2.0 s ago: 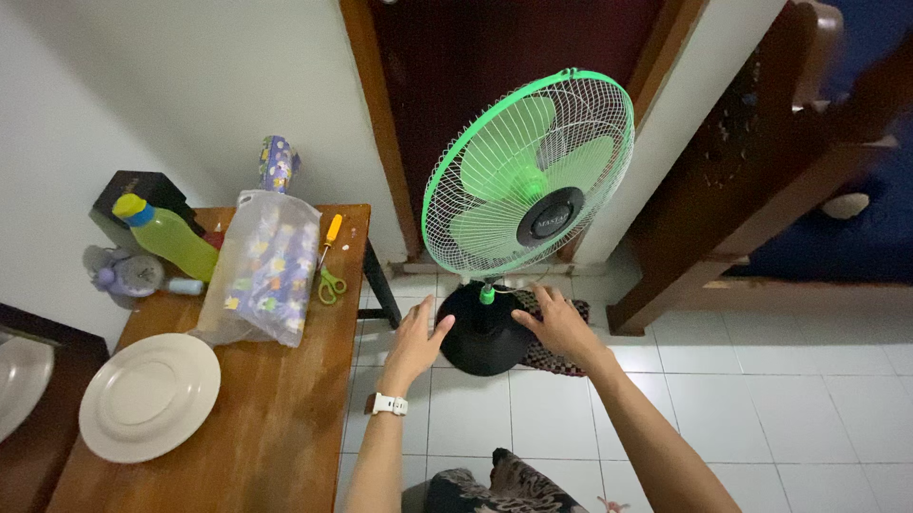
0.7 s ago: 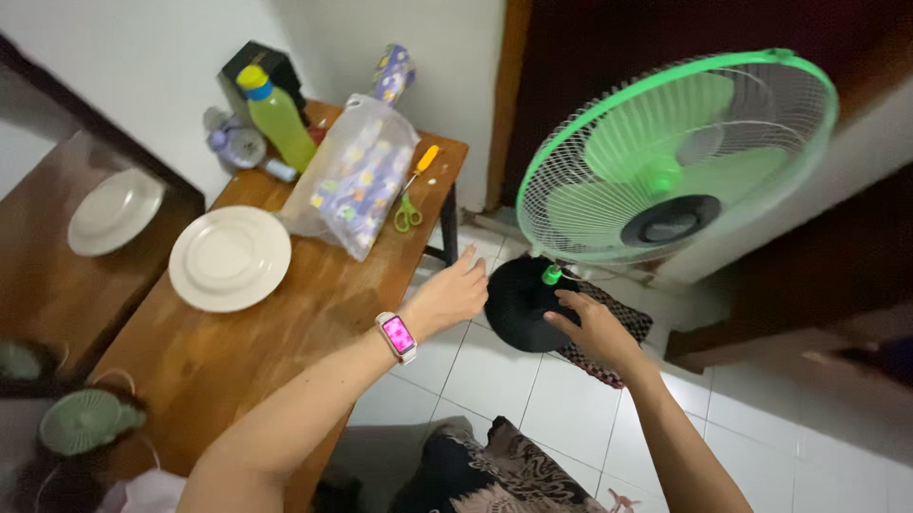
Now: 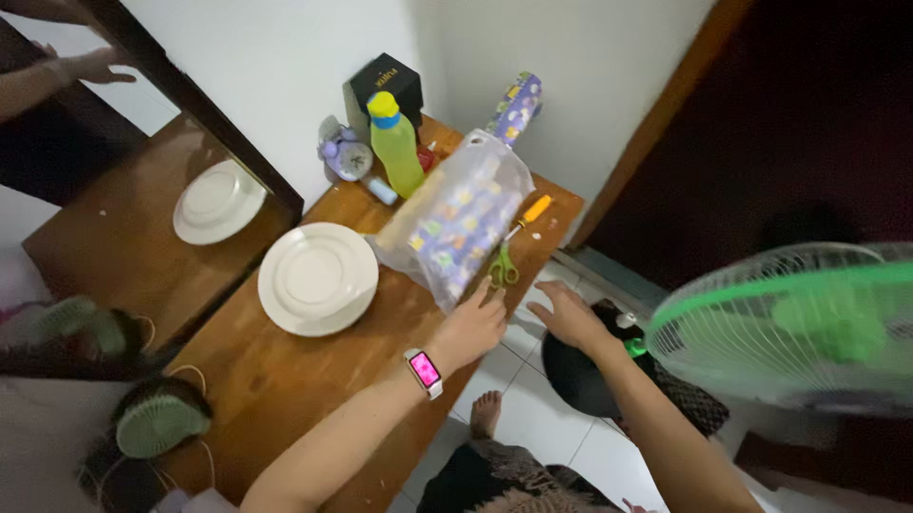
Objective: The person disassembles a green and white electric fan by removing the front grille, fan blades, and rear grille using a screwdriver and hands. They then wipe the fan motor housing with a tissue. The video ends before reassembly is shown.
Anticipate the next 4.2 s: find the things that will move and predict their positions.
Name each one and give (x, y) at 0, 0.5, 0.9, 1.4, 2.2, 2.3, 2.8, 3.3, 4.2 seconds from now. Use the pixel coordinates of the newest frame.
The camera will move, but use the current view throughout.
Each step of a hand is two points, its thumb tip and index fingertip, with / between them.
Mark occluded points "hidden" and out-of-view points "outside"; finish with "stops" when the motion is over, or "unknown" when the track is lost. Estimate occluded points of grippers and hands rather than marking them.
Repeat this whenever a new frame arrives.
orange-handled screwdriver: (526, 218) (540, 223) (556, 253) (567, 278) (751, 431) (767, 429) outside outside outside
green-rimmed front fan grille: (806, 349) (806, 349) (806, 349) (806, 349) (833, 284) (838, 298) (834, 333) (838, 355) (872, 343)
standing fan with green blades: (799, 331) (799, 331) (799, 331) (799, 331) (822, 265) (823, 280) (816, 312) (823, 327) (841, 313)
left hand: (492, 333)/(496, 317) (460, 307)/(464, 291) (465, 301)/(470, 290) (516, 295)/(526, 277) (675, 256)/(667, 230) (680, 277)/(668, 262) (736, 347)/(753, 305) (754, 383)/(778, 349) (912, 395)/outside
right hand: (531, 306)/(538, 285) (535, 255)/(524, 232) (533, 260)/(529, 257) (563, 283)/(568, 283) (748, 408)/(744, 412) (751, 414)/(755, 404) outside outside outside

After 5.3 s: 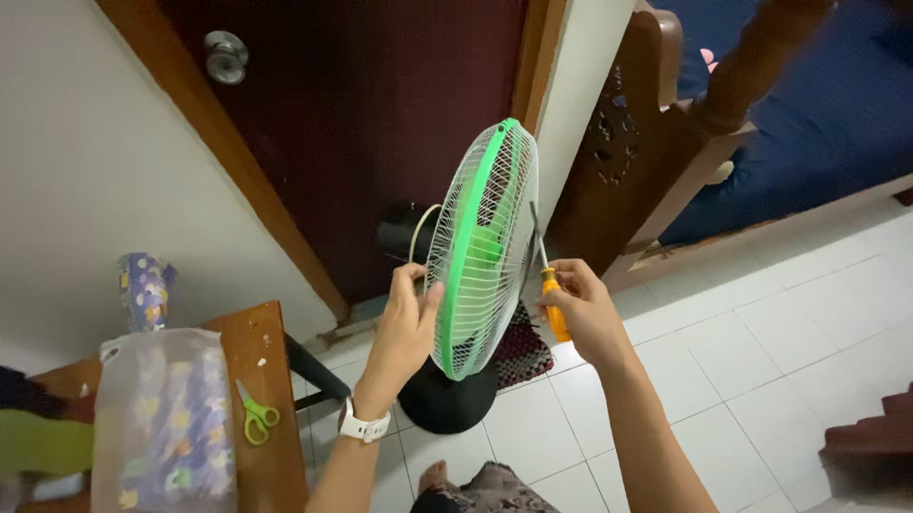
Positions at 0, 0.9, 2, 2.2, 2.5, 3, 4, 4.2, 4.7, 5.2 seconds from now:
orange-handled screwdriver: (548, 274) (622, 275) (618, 249) (616, 246) (609, 235) (613, 236) (603, 213) (602, 217) (611, 211) (615, 202)
green-rimmed front fan grille: (492, 252) (571, 317) (585, 312) (584, 311) (583, 309) (582, 308) (574, 302) (575, 307) (584, 301) (589, 299)
standing fan with green blades: (476, 245) (541, 296) (557, 286) (556, 286) (554, 284) (554, 286) (552, 284) (548, 283) (561, 281) (561, 280)
left hand: (439, 284)/(425, 273) (565, 211)/(563, 182) (600, 195)/(605, 172) (601, 196)/(606, 171) (602, 193)/(604, 168) (600, 197)/(598, 170) (596, 192)/(605, 155) (596, 196)/(633, 176) (600, 197)/(630, 179) (611, 192)/(627, 174)
right hand: (546, 294)/(546, 271) (622, 294)/(621, 274) (612, 268)/(624, 249) (611, 261)/(621, 247) (603, 247)/(600, 262) (594, 276)/(610, 228) (592, 265)/(598, 222) (579, 234)/(589, 220) (590, 250)/(611, 266) (601, 263)/(601, 228)

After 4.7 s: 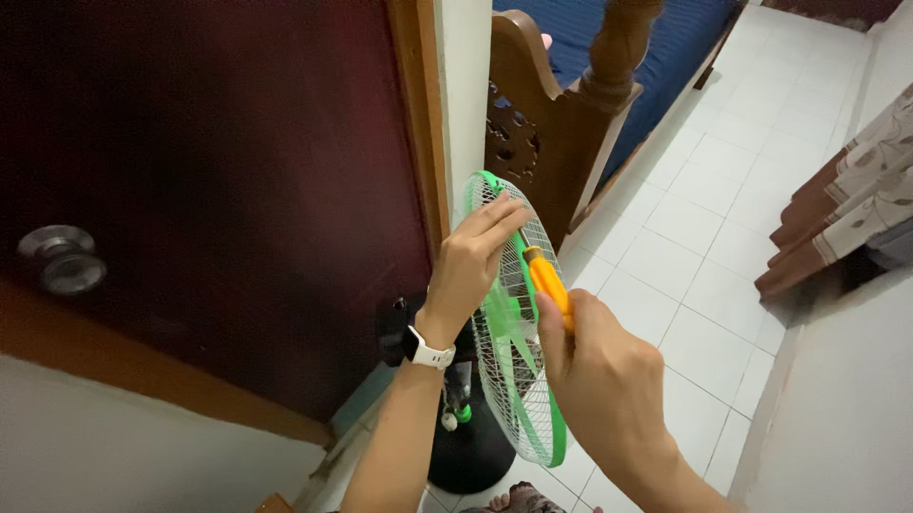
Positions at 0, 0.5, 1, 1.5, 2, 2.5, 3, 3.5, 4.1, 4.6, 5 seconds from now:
right hand: (538, 308)/(564, 311) (557, 317)/(542, 288) (552, 307)/(581, 273) (539, 327)/(538, 288) (575, 318)/(548, 293) (560, 316)/(563, 279) (558, 310)/(575, 288) (521, 327)/(569, 277) (534, 312)/(554, 276) (533, 317)/(547, 277) (525, 315)/(566, 274)

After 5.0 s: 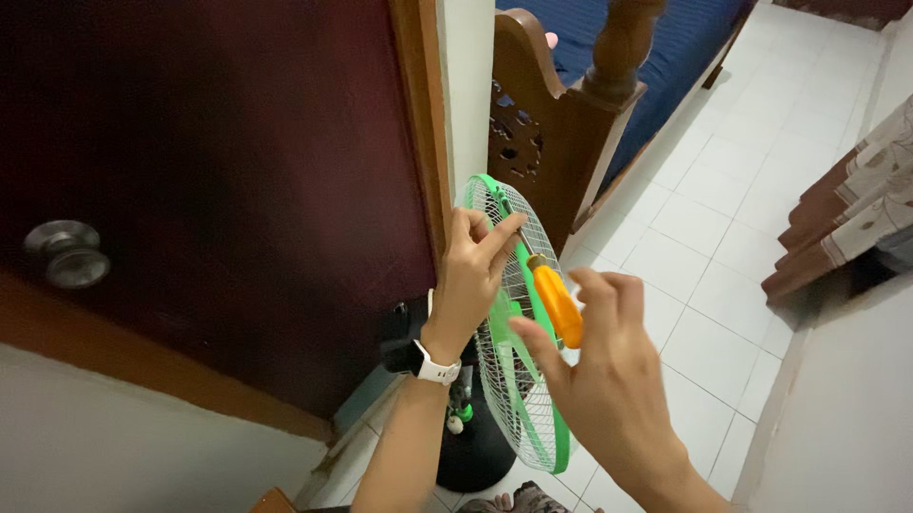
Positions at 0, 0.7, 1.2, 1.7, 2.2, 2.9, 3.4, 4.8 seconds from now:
orange-handled screwdriver: (538, 265) (532, 265) (521, 265) (519, 269) (525, 265) (533, 268) (527, 268) (562, 286)
left hand: (518, 239)/(522, 214) (515, 242)/(520, 218) (509, 239)/(517, 215) (512, 240)/(515, 216) (510, 237)/(515, 212) (517, 246)/(522, 219) (515, 243)/(518, 218) (503, 249)/(499, 215)
right hand: (534, 320)/(577, 280) (528, 322)/(549, 291) (540, 345)/(541, 303) (497, 349)/(564, 304) (525, 332)/(557, 302) (538, 329)/(554, 303) (529, 340)/(551, 312) (589, 317)/(613, 293)

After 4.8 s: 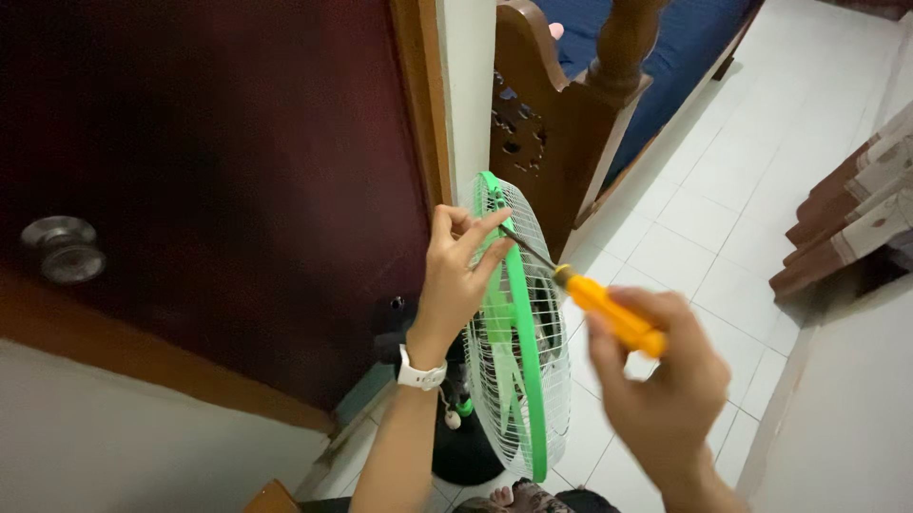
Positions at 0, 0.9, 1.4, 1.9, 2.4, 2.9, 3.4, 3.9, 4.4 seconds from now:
orange-handled screwdriver: (571, 282) (566, 265) (534, 256) (493, 241) (528, 253) (531, 245) (550, 248) (559, 250) (602, 304)
green-rimmed front fan grille: (532, 325) (479, 361) (490, 365) (489, 383) (500, 379) (515, 366) (528, 367) (538, 367) (606, 430)
standing fan with green blades: (498, 316) (424, 356) (444, 360) (445, 371) (456, 376) (461, 376) (440, 356) stops
left hand: (512, 245)/(508, 211) (441, 375)/(400, 353) (457, 476)/(425, 468) (474, 489)/(428, 495) (485, 500)/outside (487, 500)/(468, 505) (477, 497)/(479, 508) (485, 500)/outside outside
right hand: (597, 313)/(621, 290) (557, 278)/(555, 274) (507, 265)/(495, 245) (471, 261)/(440, 236) (503, 277)/(488, 256) (532, 288)/(508, 257) (547, 286)/(521, 251) (552, 287)/(536, 253) (607, 340)/(580, 312)

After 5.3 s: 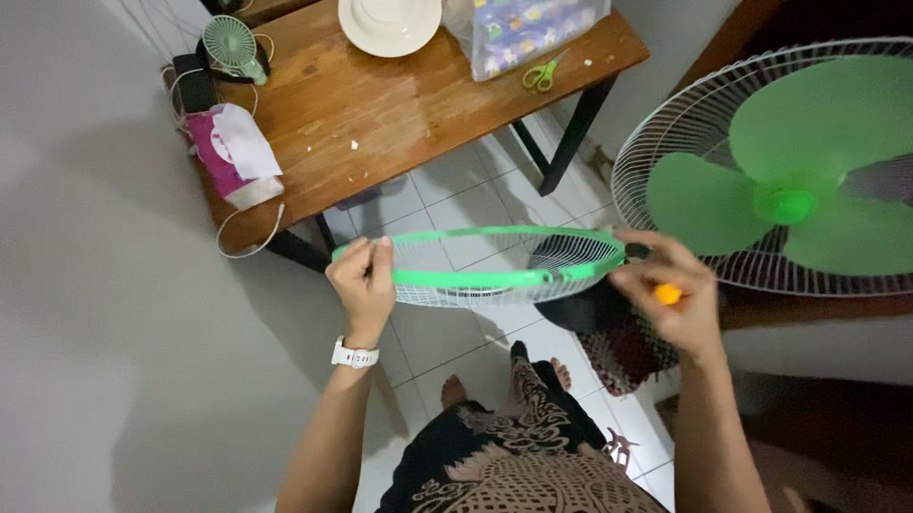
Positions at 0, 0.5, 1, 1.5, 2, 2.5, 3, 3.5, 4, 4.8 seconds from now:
orange-handled screwdriver: (665, 295) (591, 319) (593, 214) (580, 85) (597, 34) (608, 23) outside outside outside outside
green-rimmed front fan grille: (485, 271) (447, 243) (473, 92) outside outside outside outside outside outside outside
plastic bag with wrapping paper rolls: (528, 29) (528, 29) (528, 29) (528, 29) (528, 29) (552, 9) (558, 10) outside outside outside
left hand: (385, 234)/(372, 267) (384, 240)/(357, 241) (362, 36)/outside (350, 17)/outside outside outside outside outside outside outside
right hand: (616, 281)/(617, 272) (563, 275)/(563, 288) (578, 189)/(587, 176) (572, 54)/(579, 43) outside outside/(603, 6) outside outside outside outside

